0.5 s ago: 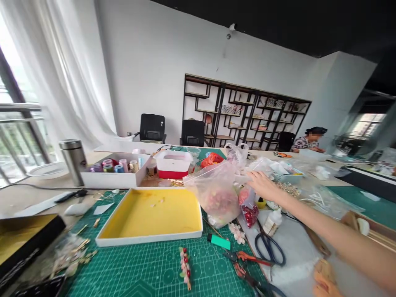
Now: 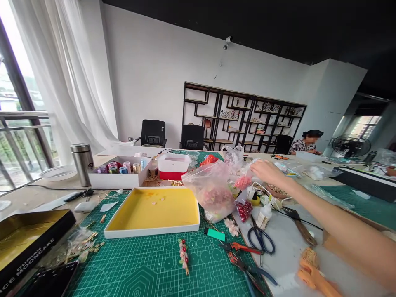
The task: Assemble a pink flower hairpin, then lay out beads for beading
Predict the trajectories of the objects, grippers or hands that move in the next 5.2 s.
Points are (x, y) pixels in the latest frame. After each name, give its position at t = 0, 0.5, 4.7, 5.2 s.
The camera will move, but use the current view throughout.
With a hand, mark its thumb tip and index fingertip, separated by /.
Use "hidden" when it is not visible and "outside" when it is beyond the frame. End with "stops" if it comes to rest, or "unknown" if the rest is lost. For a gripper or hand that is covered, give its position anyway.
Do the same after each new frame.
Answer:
zip bag of coral-pink beads: (243, 179) (189, 288) (136, 270) (136, 270)
zip bag of dark red beads: (243, 206) (243, 206) hidden (214, 270)
right hand: (250, 172)/(253, 172) (204, 245)/(201, 263) unknown

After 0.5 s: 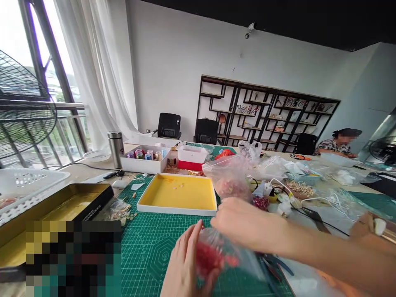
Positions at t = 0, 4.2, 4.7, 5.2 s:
zip bag of coral-pink beads: (217, 256) (169, 236) stops
zip bag of dark red beads: (261, 199) hidden (237, 250) (255, 251)

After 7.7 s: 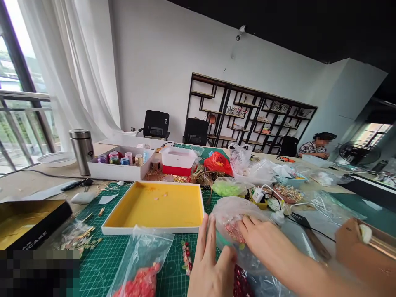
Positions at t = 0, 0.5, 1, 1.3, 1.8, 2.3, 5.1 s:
large translucent bag of mixed beads: (236, 224) (237, 225) (237, 219) (239, 223) (244, 225) (244, 240) (239, 240)
left hand: (224, 254)/(230, 261) (230, 254)/(241, 260) (222, 246)/(233, 250) (222, 244)/(231, 248) (224, 241)/(232, 246) (220, 262)/(228, 260) (163, 204)/(162, 204)
right hand: (257, 235)/(242, 232) (238, 218)/(234, 222) (231, 216)/(232, 213) (237, 207)/(241, 210) (251, 194)/(249, 194) (258, 205)/(255, 208) (273, 244)/(254, 243)

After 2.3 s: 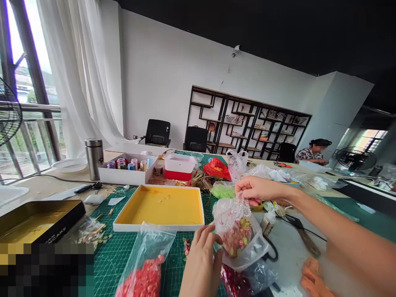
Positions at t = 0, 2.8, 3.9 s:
large translucent bag of mixed beads: (238, 233) (234, 235) (241, 243)
left hand: (216, 248)/(223, 246) (167, 203)/(166, 204) (239, 242)/(246, 235)
right hand: (245, 198)/(243, 201) (260, 234)/(246, 235) (264, 251)/(259, 261)

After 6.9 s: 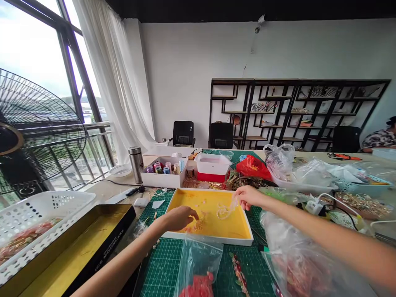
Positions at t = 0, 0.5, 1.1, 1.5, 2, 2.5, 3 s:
large translucent bag of mixed beads: (300, 260) (307, 265) (316, 271) (326, 278) (335, 261) (364, 256) (331, 201)
left hand: (198, 221)/(197, 220) (270, 246)/(264, 217) (289, 237)/(291, 214) (296, 242)/(294, 221) (307, 238)/(297, 215) (352, 239)/(363, 195) (336, 161)/(342, 159)

